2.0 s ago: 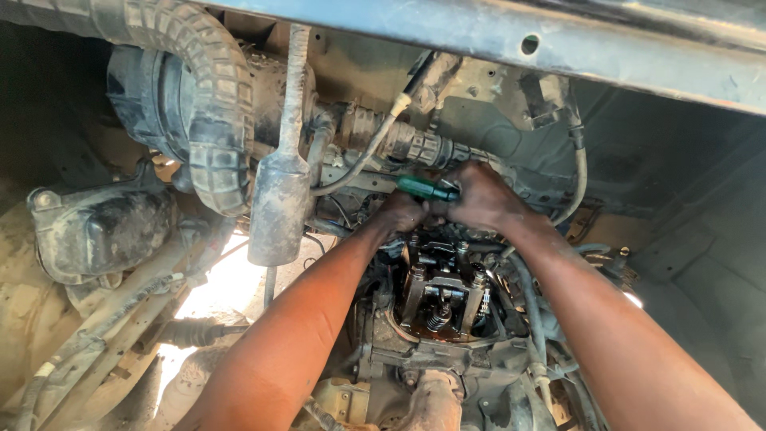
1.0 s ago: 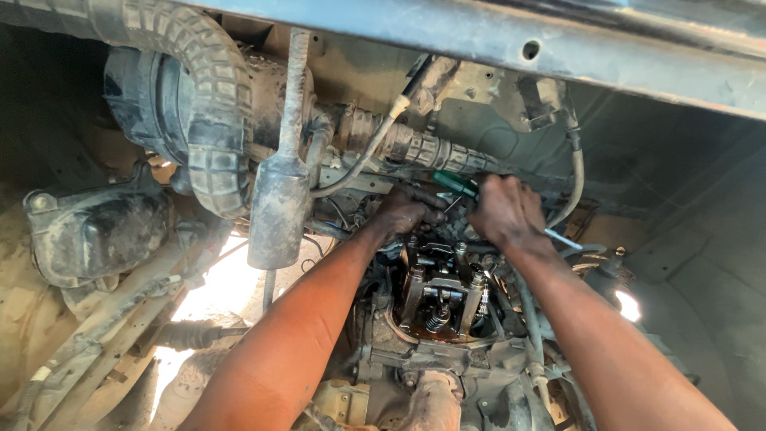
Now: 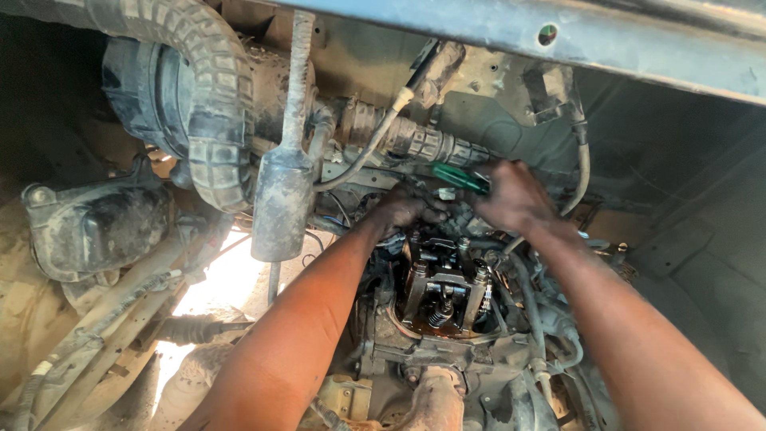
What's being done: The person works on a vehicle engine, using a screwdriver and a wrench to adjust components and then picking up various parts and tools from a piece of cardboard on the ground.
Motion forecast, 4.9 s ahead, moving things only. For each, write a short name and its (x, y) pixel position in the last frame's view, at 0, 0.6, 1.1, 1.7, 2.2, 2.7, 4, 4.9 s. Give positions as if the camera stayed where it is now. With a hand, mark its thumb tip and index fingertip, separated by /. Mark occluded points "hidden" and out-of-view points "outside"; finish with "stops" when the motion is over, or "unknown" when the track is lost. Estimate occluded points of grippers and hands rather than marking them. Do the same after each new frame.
green-handled screwdriver: (464, 180) (466, 186) (464, 190) (442, 192) (451, 186) (445, 192) (439, 191) (436, 187)
silver wrench: (586, 243) (587, 239) (579, 238) (564, 233) (560, 239) (557, 244) hidden hidden
left hand: (439, 218)/(448, 189) (441, 220)/(445, 208) (440, 218)/(445, 204) (438, 222)/(446, 200) (437, 205)/(434, 200) (423, 196)/(418, 185) (428, 198)/(425, 175) (424, 201)/(426, 169)
right hand: (481, 203)/(478, 171) (486, 210)/(480, 196) (479, 212)/(483, 203) (468, 217)/(477, 218) (478, 210)/(472, 185) (451, 219)/(467, 201) (441, 218)/(465, 196) (444, 213)/(460, 190)

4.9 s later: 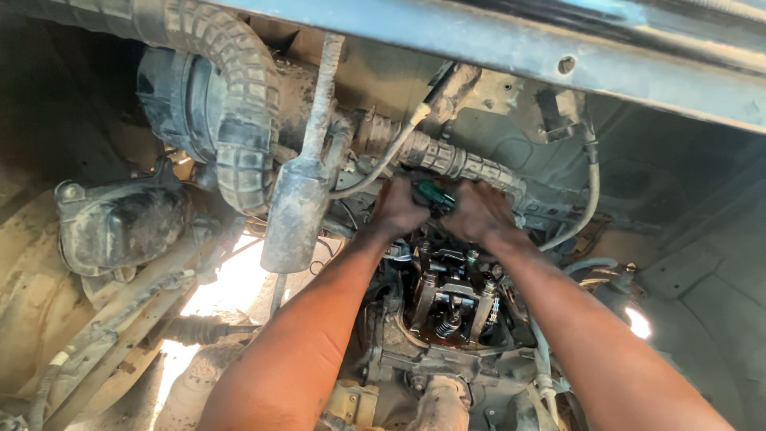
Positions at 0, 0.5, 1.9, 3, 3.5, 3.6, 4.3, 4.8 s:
left hand: (424, 211)/(426, 179) (413, 219)/(407, 186) (430, 218)/(425, 178) (426, 213)/(430, 180) (425, 217)/(427, 179) (425, 216)/(431, 176) (427, 217)/(425, 176) (439, 212)/(441, 210)
right hand: (444, 223)/(460, 200) (454, 226)/(457, 208) (437, 228)/(450, 186) (446, 229)/(460, 207) (445, 224)/(459, 216) (450, 219)/(459, 211) (441, 229)/(460, 220) (445, 221)/(457, 212)

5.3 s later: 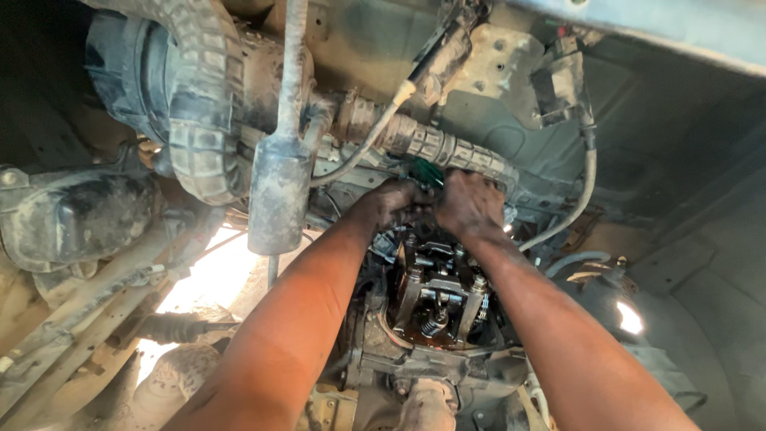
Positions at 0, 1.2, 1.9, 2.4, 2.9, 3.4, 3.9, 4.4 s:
left hand: (424, 199)/(429, 200) (426, 204)/(430, 182) (412, 202)/(423, 172) (429, 190)/(432, 180) (425, 197)/(425, 172) (426, 202)/(429, 184) (408, 204)/(419, 170) (410, 211)/(415, 177)

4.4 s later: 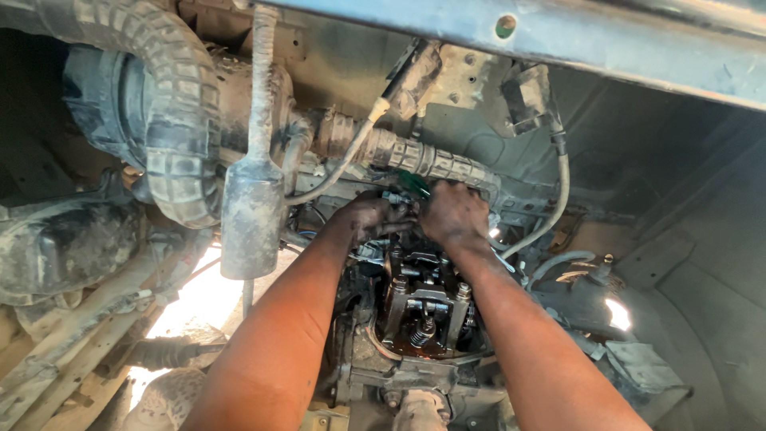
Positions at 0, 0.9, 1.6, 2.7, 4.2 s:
silver wrench: (506, 265) (507, 262) (508, 263) (523, 254) hidden
left hand: (398, 220)/(401, 186) (411, 213)/(414, 185) (394, 213)/(406, 180) (405, 205)/(409, 195) (408, 215)/(412, 180)
right hand: (428, 212)/(438, 200) (423, 210)/(439, 198) (429, 208)/(437, 203) (424, 222)/(439, 199) (409, 220)/(430, 205)

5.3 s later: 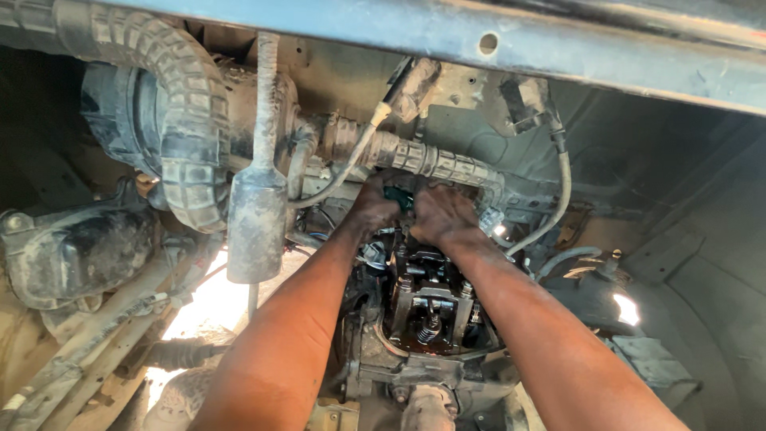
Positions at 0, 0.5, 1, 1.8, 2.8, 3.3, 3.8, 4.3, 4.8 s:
left hand: (401, 214)/(406, 178) (398, 207)/(398, 181) (397, 206)/(405, 173) (391, 197)/(394, 174) (391, 195)/(392, 170) (391, 198)/(393, 178) (389, 199)/(391, 177) (387, 204)/(389, 180) (384, 201)/(380, 177)
right hand: (415, 231)/(425, 213) (423, 223)/(429, 207) (429, 222)/(428, 215) (423, 230)/(427, 199) (424, 226)/(428, 210) (427, 233)/(422, 227) (415, 235)/(423, 218) (418, 236)/(424, 230) (429, 232)/(429, 216)

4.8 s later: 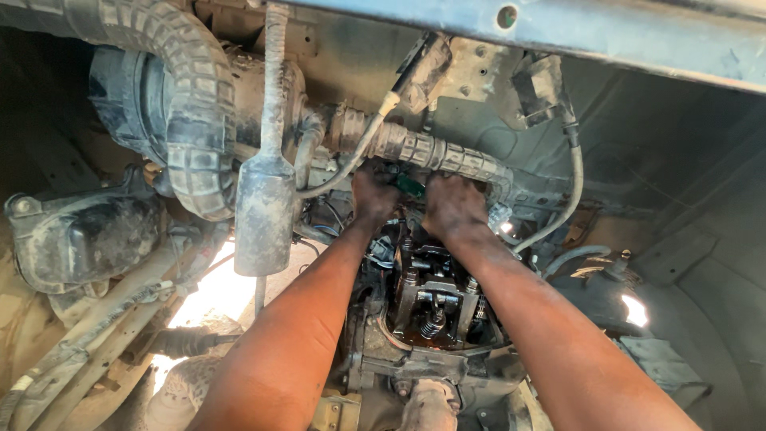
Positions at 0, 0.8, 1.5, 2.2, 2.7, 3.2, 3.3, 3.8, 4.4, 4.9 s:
green-handled screwdriver: (410, 187) (403, 184) (524, 181) (533, 174) (538, 206) hidden hidden hidden (509, 216) (555, 199)
left hand: (394, 187)/(391, 163) (392, 188)/(393, 163) (448, 173)/(430, 199) (473, 219)/(465, 197) (442, 203)/(434, 207) (443, 210)/(449, 212) (442, 215)/(448, 217) (446, 215)/(455, 215) (445, 209)/(445, 218) (443, 198)/(436, 199)
right hand: (440, 219)/(441, 202) (429, 222)/(434, 214) (509, 221)/(516, 215) (510, 209)/(538, 206) (519, 219)/(525, 229) (509, 229)/(495, 234) (513, 221)/(495, 236) (521, 222)/(494, 233) (508, 228)/(496, 239) (536, 223)/(524, 232)

